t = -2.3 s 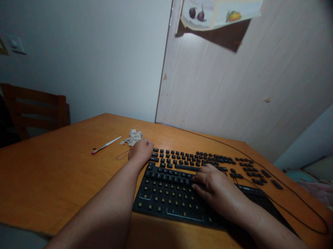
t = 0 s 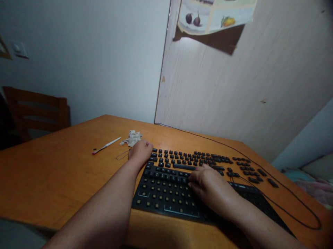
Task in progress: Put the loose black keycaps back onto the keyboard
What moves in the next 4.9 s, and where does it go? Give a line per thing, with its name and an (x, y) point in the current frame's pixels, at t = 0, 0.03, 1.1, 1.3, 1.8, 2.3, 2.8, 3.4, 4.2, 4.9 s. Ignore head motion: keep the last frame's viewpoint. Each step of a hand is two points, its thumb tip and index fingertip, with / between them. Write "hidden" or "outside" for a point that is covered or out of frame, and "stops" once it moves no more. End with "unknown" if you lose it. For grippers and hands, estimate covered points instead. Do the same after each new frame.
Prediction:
right hand: (193, 184)/(196, 190) (193, 184)/(196, 190) (193, 184)/(195, 191) (193, 184)/(194, 189) (200, 184)/(196, 191) (198, 185)/(194, 192) (199, 181)/(196, 189) (209, 153)/(206, 154) (195, 151)/(197, 150) (196, 153)/(196, 153)

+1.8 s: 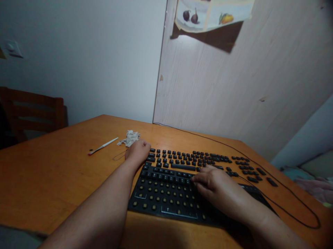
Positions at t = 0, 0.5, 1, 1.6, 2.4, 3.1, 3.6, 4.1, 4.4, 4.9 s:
small black keycap: (194, 152) (194, 152) (194, 152) (194, 152) (194, 151) (194, 151) (193, 150) (196, 172) (196, 177) (194, 181)
right hand: (199, 184)/(194, 191) (196, 186)/(192, 193) (197, 181)/(195, 189) (208, 152)/(204, 153) (194, 151)/(196, 150) (195, 153)/(195, 152) (195, 152)/(195, 152) (200, 175)/(200, 176) (199, 182)/(197, 184) (198, 184)/(198, 188)

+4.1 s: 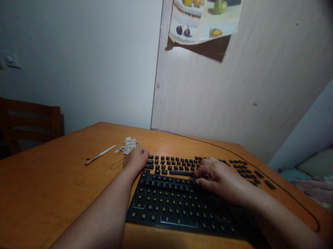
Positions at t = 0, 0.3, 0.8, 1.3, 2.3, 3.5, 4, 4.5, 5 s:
small black keycap: (195, 178) (195, 184) (194, 187) stops
right hand: (199, 181)/(199, 182) (198, 188)/(197, 190) (197, 191)/(197, 195) (197, 191)/(196, 195) (196, 191)/(199, 199) (201, 189)/(203, 198) (200, 193)/(203, 203) (201, 192)/(205, 202) (202, 191)/(205, 201)

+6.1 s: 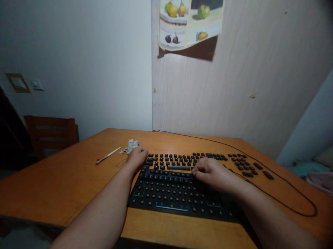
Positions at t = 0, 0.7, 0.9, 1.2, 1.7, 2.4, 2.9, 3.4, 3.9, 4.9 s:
small black keycap: (194, 154) (194, 154) (194, 154) (194, 154) (195, 153) (194, 153) (194, 153) (194, 153) (193, 153) (193, 179)
right hand: (198, 174)/(197, 181) (206, 147)/(204, 150) (205, 147)/(203, 149) (202, 150)/(200, 151) (194, 153)/(196, 152) (194, 153)/(195, 153) (196, 155)/(196, 154) (196, 156)/(196, 156) (195, 153)/(196, 154) (196, 183)/(198, 187)

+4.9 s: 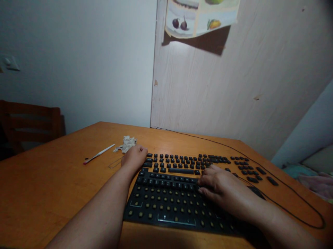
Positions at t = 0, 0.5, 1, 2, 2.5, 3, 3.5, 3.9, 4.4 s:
right hand: (202, 190)/(204, 194) (201, 190)/(203, 194) (201, 190)/(203, 194) (200, 190)/(204, 196) (208, 190)/(206, 198) (206, 191)/(208, 201) (207, 189)/(209, 200) (207, 190)/(209, 200) (212, 168)/(209, 172)

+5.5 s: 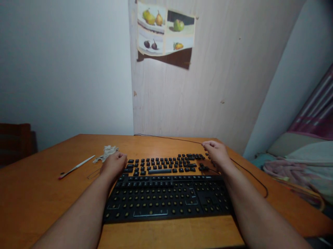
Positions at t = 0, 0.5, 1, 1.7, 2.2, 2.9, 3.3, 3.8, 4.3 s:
small black keycap: (180, 156) (180, 156) (180, 156) (179, 156) (179, 155) (178, 155) (176, 152) (176, 176) (176, 182)
right hand: (203, 143)/(202, 147) (192, 146)/(192, 148) (183, 155)/(183, 153) (182, 157)/(180, 155) (180, 154)/(181, 153) (181, 157)/(180, 157) (179, 154)/(179, 155) (179, 182)/(181, 183) (180, 186)/(184, 189)

